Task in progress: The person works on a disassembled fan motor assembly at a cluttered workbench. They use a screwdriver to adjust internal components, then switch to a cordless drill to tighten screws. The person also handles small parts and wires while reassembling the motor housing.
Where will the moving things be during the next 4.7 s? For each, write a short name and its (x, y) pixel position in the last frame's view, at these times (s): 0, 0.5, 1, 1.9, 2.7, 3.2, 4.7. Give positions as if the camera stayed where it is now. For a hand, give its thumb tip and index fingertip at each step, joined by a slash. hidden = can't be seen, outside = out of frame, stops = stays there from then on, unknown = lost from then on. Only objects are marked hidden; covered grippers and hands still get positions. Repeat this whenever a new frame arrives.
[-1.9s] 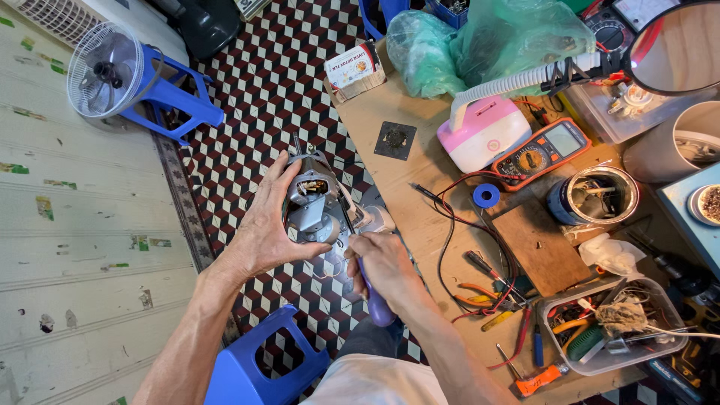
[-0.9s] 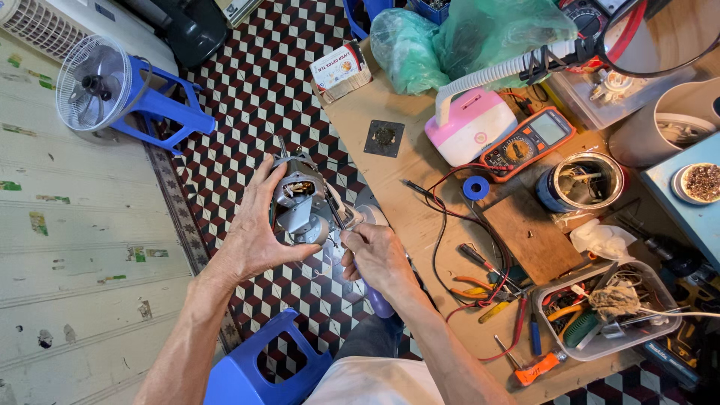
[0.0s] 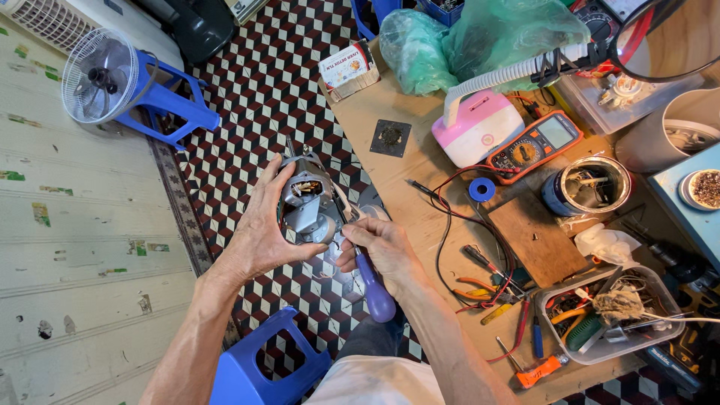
purple-handled screwdriver: (363, 267) (377, 263) (407, 274) (380, 266) (377, 266) (369, 263) (364, 268)
right hand: (347, 229)/(345, 235) (362, 217)/(357, 224) (397, 284)/(406, 269) (371, 268)/(370, 246) (368, 268)/(368, 247) (359, 275)/(361, 246) (358, 260)/(368, 259)

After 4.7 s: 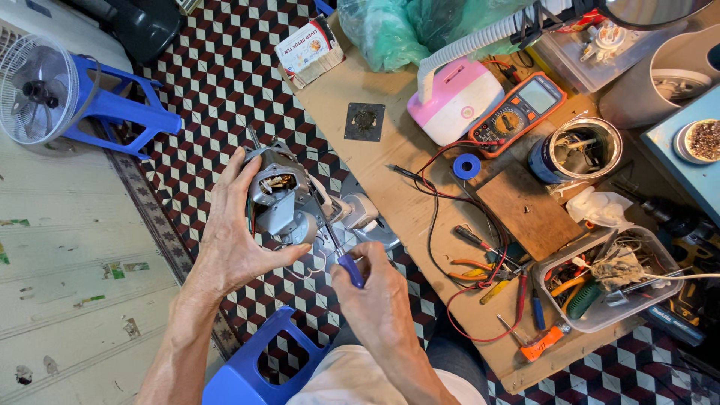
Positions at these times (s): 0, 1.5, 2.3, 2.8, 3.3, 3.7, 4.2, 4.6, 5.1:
gray stand fan with exposed motor: (279, 197) (277, 198) (274, 201) (276, 201) (282, 210) (282, 214) stops
purple-handled screwdriver: (348, 264) (349, 261) (349, 261) (349, 262) (362, 278) (361, 280) (368, 277) (369, 275) (382, 266)
left hand: (305, 252)/(255, 158) (304, 254)/(253, 161) (298, 256)/(247, 162) (300, 257)/(243, 159) (306, 266)/(252, 167) (307, 268)/(257, 170) (313, 265)/(260, 169) stops
right hand: (340, 256)/(352, 253) (345, 259)/(346, 251) (340, 265)/(354, 249) (342, 266)/(354, 251) (355, 283)/(369, 271) (366, 272)/(367, 265) (379, 290)/(397, 280) (372, 295)/(396, 280) (398, 272)/(400, 279)

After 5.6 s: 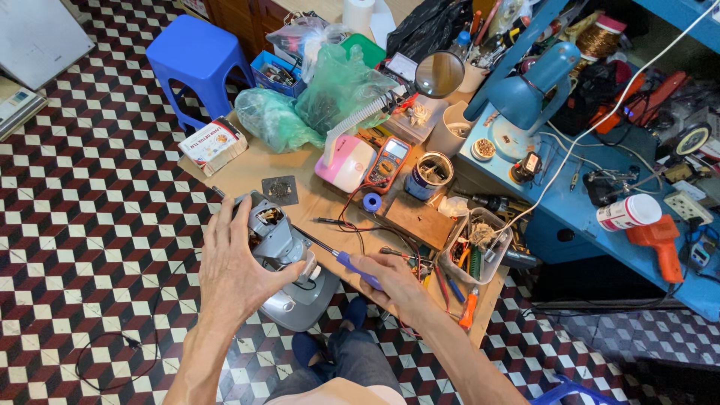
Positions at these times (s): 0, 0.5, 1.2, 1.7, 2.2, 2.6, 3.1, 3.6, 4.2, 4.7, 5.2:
gray stand fan with exposed motor: (270, 230) (269, 228) (270, 238) (268, 234) (266, 236) (262, 228) (249, 244) (242, 251) stops
purple-handled screwdriver: (345, 260) (346, 253) (347, 265) (344, 259) (343, 253) (337, 267) (322, 286) (318, 295) (313, 306) (317, 297) (317, 300)
left hand: (302, 267)/(244, 198) (300, 266)/(244, 196) (299, 274)/(242, 203) (297, 273)/(239, 205) (293, 270)/(237, 200) (285, 268)/(235, 197) (274, 289)/(210, 213) (269, 300)/(206, 221) (271, 299)/(204, 221) (272, 297)/(205, 224) (275, 294)/(209, 223)
right hand: (352, 262)/(354, 272) (353, 257)/(358, 256) (346, 265)/(354, 275) (344, 263)/(356, 273) (344, 259)/(349, 255) (335, 261)/(334, 274) (324, 281)/(324, 292) (317, 293)/(319, 294) (312, 302)/(314, 317) (321, 287)/(319, 302) (319, 292)/(311, 311)

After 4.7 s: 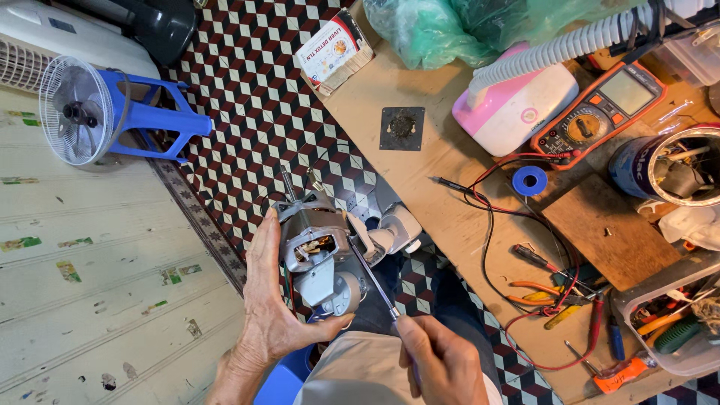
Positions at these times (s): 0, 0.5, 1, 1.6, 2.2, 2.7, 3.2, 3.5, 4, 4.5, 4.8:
gray stand fan with exposed motor: (315, 251) (316, 252) (316, 251) (318, 252) (323, 245) (328, 234) (321, 245) (316, 241) (318, 248) (331, 250) (324, 251)
purple-handled screwdriver: (402, 326) (401, 327) (405, 321) (404, 321) (407, 314) (426, 279) (434, 247) (440, 241) (452, 249) (476, 275) (507, 339)
left hand: (344, 313)/(271, 220) (349, 309)/(274, 222) (348, 309)/(273, 221) (352, 313)/(275, 222) (355, 306)/(279, 213) (365, 284)/(284, 195) (295, 236)/(301, 196) (309, 235)/(307, 196) (362, 304)/(379, 303) (399, 295)/(416, 283) (247, 369)/(243, 351)
right hand: (407, 321)/(405, 326) (404, 323)/(393, 332) (413, 313)/(405, 316) (397, 329)/(412, 315) (404, 311)/(393, 300) (422, 280)/(412, 276) (376, 274)/(403, 249) (387, 257)/(412, 249) (401, 262)/(423, 258) (444, 289)/(447, 279) (508, 352)/(493, 333)

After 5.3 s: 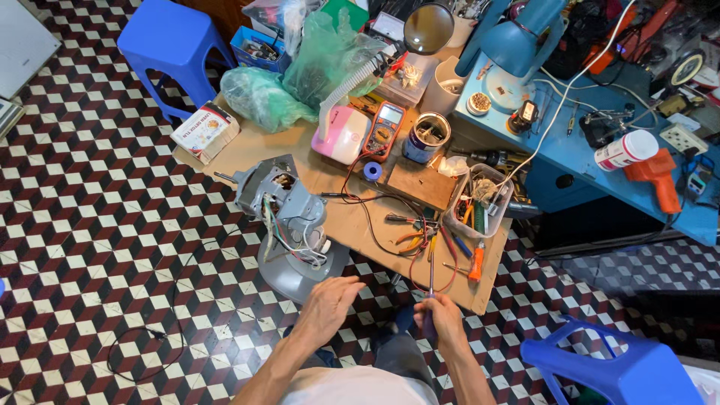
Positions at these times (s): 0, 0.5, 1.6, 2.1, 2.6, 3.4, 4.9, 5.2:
purple-handled screwdriver: (431, 301) (444, 227) stops
red lid holding screws: hidden hidden hidden (431, 129) (431, 129) hidden (426, 191) (424, 192)
left hand: (355, 289)/(360, 279) (388, 262)/(382, 248) (328, 105)/(325, 91) (337, 99)/(334, 88) (338, 109)/(329, 80) (404, 155)/(386, 140) (415, 202)/(409, 187) (414, 202)/(409, 181)
right hand: (426, 298)/(424, 294) (442, 235)/(444, 216) (449, 222)/(454, 210) (452, 193)/(450, 192) (437, 151)/(436, 156) (454, 163)/(456, 165) (441, 193)/(441, 191) (423, 200)/(432, 188)

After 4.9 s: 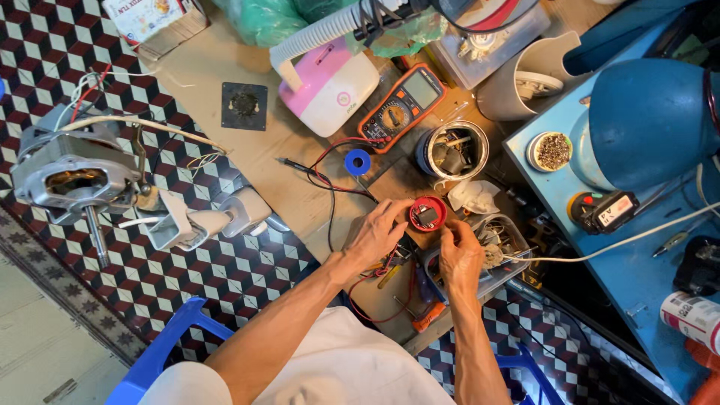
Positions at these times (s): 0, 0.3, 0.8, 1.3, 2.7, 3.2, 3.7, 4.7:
small black capacitor: (428, 216) (426, 216) (424, 218) (394, 204) stops
left hand: (403, 225)/(407, 202) (405, 221)/(413, 191) (395, 201)/(392, 179) (383, 206)/(377, 189) (396, 237)/(393, 220) (386, 237)/(382, 219) (387, 235)/(383, 218) (428, 224)/(424, 217)
right hand: (445, 228)/(450, 220) (419, 223)/(441, 209) (415, 225)/(434, 214) (417, 247)/(423, 238) (424, 231)/(426, 225) (420, 223)/(422, 218) (427, 216)/(429, 214) (450, 277)/(444, 269)

